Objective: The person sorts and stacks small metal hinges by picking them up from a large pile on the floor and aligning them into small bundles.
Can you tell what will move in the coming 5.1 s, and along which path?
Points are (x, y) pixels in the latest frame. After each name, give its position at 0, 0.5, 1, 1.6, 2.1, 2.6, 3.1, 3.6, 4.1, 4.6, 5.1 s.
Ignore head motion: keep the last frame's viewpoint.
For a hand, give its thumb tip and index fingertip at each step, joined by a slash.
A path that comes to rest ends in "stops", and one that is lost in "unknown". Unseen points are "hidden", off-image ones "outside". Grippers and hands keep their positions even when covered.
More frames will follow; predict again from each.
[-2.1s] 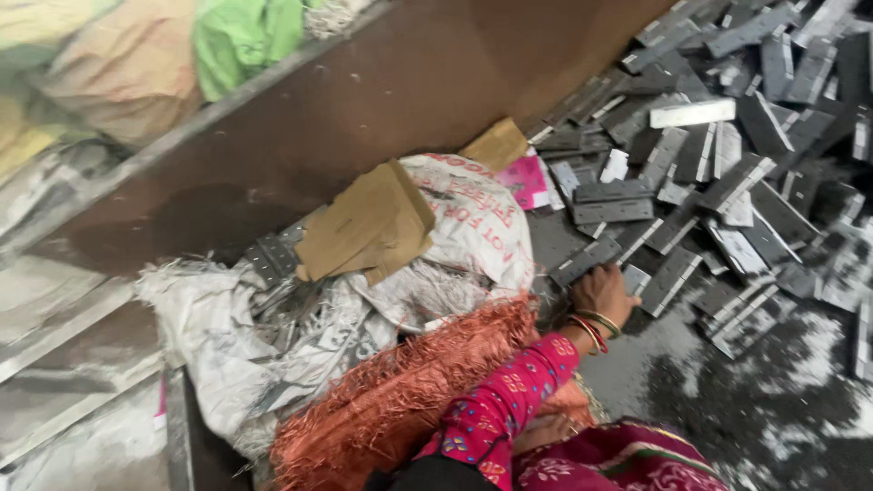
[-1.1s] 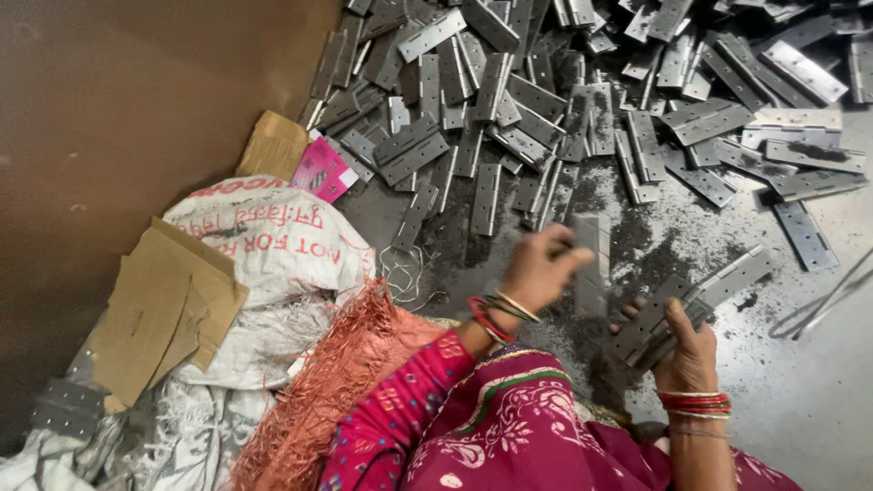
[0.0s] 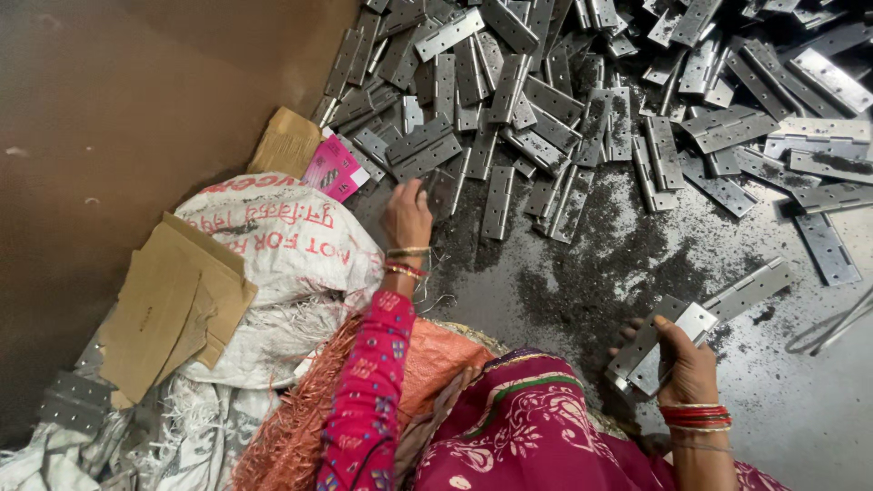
bundle of steel hinges: (660, 346) (664, 344) (668, 347) (667, 353) (668, 350) (660, 349) (660, 352) (670, 350) (659, 342) (782, 368) hidden
steel hinge: (439, 194) (527, 180) hidden hidden hidden hidden hidden hidden hidden hidden hidden
steel hinge: (498, 202) (498, 202) (498, 202) (502, 184) (499, 187) hidden hidden hidden hidden hidden hidden
steel hinge: (423, 149) (423, 149) (423, 149) (423, 149) (423, 149) (423, 149) (432, 145) (453, 151) (487, 170) hidden hidden
left hand: (425, 192)/(422, 185) (512, 176)/(506, 165) (619, 269)/(615, 267) (510, 194)/(494, 188) (496, 188)/(489, 192) (585, 225)/(578, 216) (437, 168)/(419, 137) (467, 157)/(443, 148) (487, 162)/(473, 158) (687, 351)/(688, 332) (609, 303)/(603, 286)
right hand: (660, 321)/(656, 314) (678, 320)/(665, 315) (687, 321)/(672, 320) (680, 321)/(669, 322) (694, 323)/(673, 314) (670, 337)/(657, 320) (667, 339)/(654, 320) (675, 338)/(666, 318) (679, 329)/(656, 313) (851, 376)/(825, 354) outside

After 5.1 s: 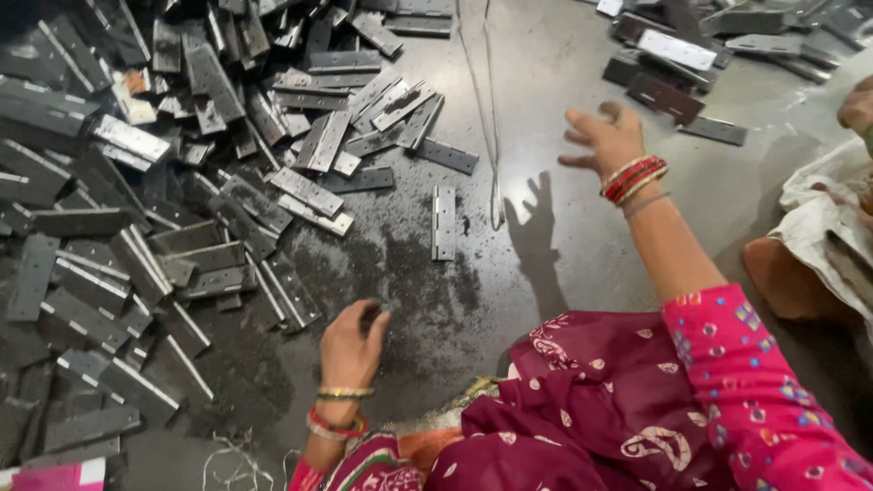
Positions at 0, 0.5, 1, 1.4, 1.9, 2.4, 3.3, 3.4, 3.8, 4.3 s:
steel hinge: (445, 224) (449, 206) (445, 189) (433, 202) (462, 230) (454, 236) (422, 257) hidden hidden hidden
steel hinge: hidden hidden hidden hidden hidden (264, 296) (349, 261) hidden hidden hidden
steel hinge: hidden hidden (283, 287) (283, 287) (283, 287) (283, 287) (283, 287) (283, 287) (293, 281) (301, 276)
left hand: (385, 313)/(374, 303) (454, 227)/(442, 211) (428, 204)/(428, 197) (428, 206)/(425, 197) (316, 266)/(298, 267) (288, 295)/(245, 293) (355, 271)/(351, 270) (380, 263)/(378, 261) (298, 291)/(273, 301) (289, 273)/(285, 276)
right hand: (576, 114)/(593, 109) (467, 214)/(475, 205) (476, 179)/(478, 176) (452, 196)/(449, 193) (449, 208)/(453, 209) (443, 213)/(447, 214) (423, 238)/(423, 235) (418, 250)/(418, 247) (420, 244)/(421, 241) (421, 247)/(424, 240)

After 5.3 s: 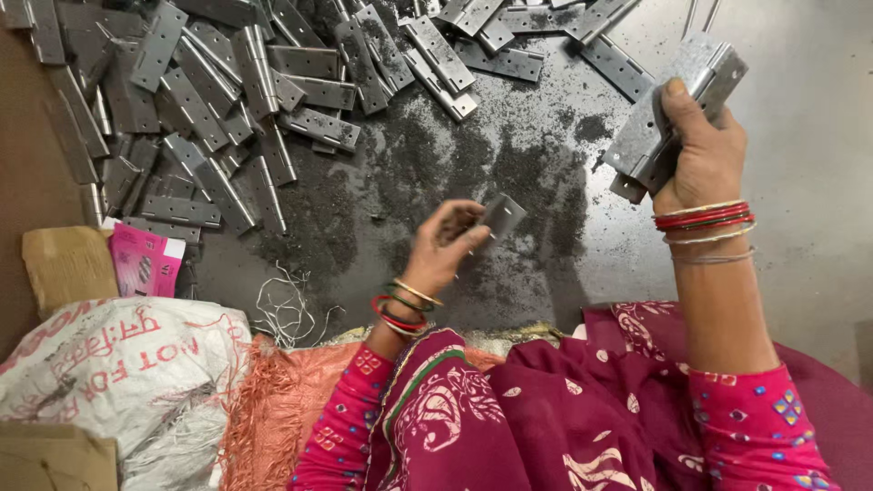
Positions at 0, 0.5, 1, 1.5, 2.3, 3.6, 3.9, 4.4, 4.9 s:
bundle of steel hinges: (674, 117) (658, 123) (674, 114) (690, 120) (755, 96) (701, 116) (693, 109) (595, 151) (522, 204)
folded steel hinge: (494, 222) (560, 290) (401, 239) (425, 239) (603, 296) (610, 266) (354, 213) (390, 201) (504, 202)
left hand: (482, 232)/(476, 213) (551, 303)/(543, 283) (417, 248)/(405, 238) (427, 260)/(417, 250) (589, 300)/(580, 285) (596, 273)/(586, 256) (361, 201)/(343, 202) (393, 192)/(376, 192) (480, 169)/(473, 169)
right hand: (676, 89)/(677, 83) (657, 92)/(658, 86) (676, 83)/(677, 75) (692, 85)/(693, 78) (779, 62)/(767, 47) (711, 80)/(713, 71) (695, 76)/(699, 70) (584, 129)/(587, 119) (522, 177)/(511, 177)

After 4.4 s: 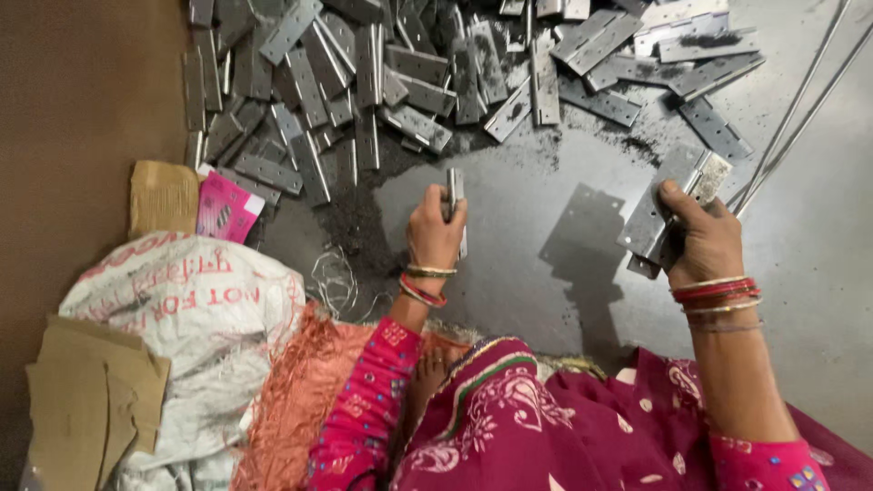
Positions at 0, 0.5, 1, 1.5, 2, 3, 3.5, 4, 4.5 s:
bundle of steel hinges: (674, 209) (587, 243) (605, 258) (607, 254) (576, 244) (572, 251) stops
folded steel hinge: (456, 211) (569, 237) hidden hidden hidden hidden hidden hidden hidden
steel hinge: (370, 65) (370, 65) (370, 54) (377, 104) (562, 215) hidden hidden hidden hidden
small bunch of steel hinges: hidden hidden hidden hidden hidden (432, 85) (437, 113) (453, 110) (453, 125)
left hand: (460, 203)/(445, 200) (554, 200)/(545, 199) (398, 83)/(363, 63) (393, 126)/(370, 116) (558, 250)/(551, 215) (430, 129)/(437, 49) (445, 128)/(421, 105) (472, 126)/(429, 98) (468, 133)/(427, 112)
right hand: (669, 185)/(672, 176) (593, 217)/(579, 215) (603, 231)/(577, 239) (609, 225)/(578, 234) (602, 226)/(569, 221) (567, 247)/(554, 237) (562, 246)/(550, 235) stops

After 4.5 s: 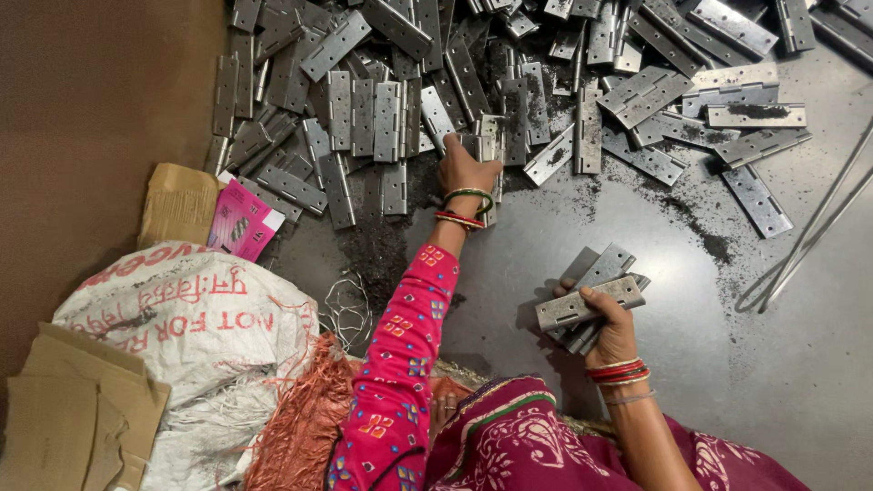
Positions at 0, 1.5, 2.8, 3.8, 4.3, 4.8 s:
bundle of steel hinges: (592, 300) (597, 274) (633, 279) (717, 304) (639, 293) (687, 314)
left hand: (497, 167)/(458, 141) (579, 293)/(583, 245) (603, 288)/(620, 252) (666, 319)/(672, 253) (615, 310)/(632, 268) (653, 331)/(684, 260)
right hand: (588, 292)/(572, 281) (578, 291)/(596, 258) (615, 307)/(639, 270) (675, 322)/(712, 292) (621, 311)/(649, 281) (653, 345)/(715, 271)

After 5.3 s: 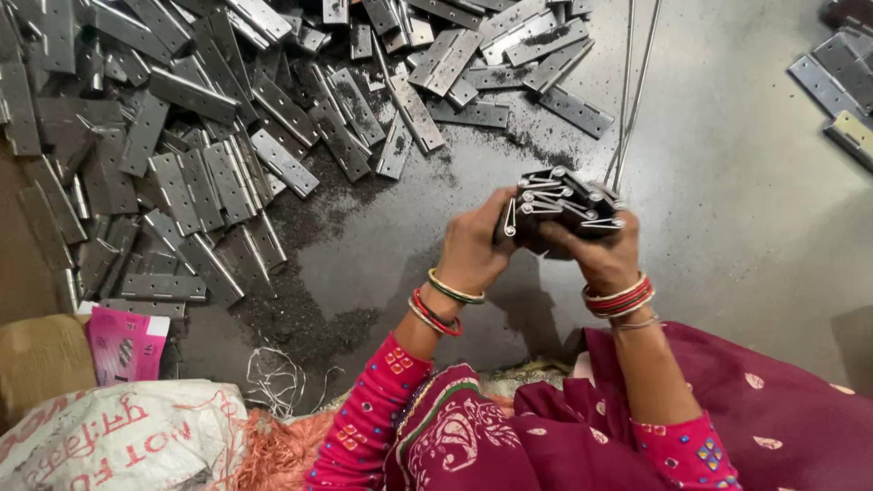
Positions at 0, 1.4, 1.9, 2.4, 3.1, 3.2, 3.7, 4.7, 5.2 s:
bundle of steel hinges: (562, 209) outside hidden hidden hidden hidden hidden hidden hidden
long metal wire tongs: (634, 89) (634, 89) (634, 67) (605, 116) (559, 197) stops
small bunch of steel hinges: hidden hidden hidden hidden (248, 226) (273, 219) (293, 214) (225, 161) (240, 160)
steel hinge: hidden hidden hidden hidden (289, 210) (294, 207) (302, 198) (274, 144) (272, 154)
left hand: (515, 236)/(517, 191) (541, 326)/(541, 283) (514, 344)/(510, 313) (369, 260)/(350, 254) (266, 234)/(256, 235) (290, 233)/(269, 230) (317, 229)/(284, 222) (249, 160)/(194, 183) (260, 176)/(239, 184)
right hand: (543, 231)/(556, 196) (837, 14)/(840, 26) (626, 151)/(640, 147) (650, 130)/(656, 136) (278, 228)/(312, 211) (281, 231)/(317, 215) (293, 222)/(324, 199) (265, 156)/(294, 142) (265, 172)/(285, 168)

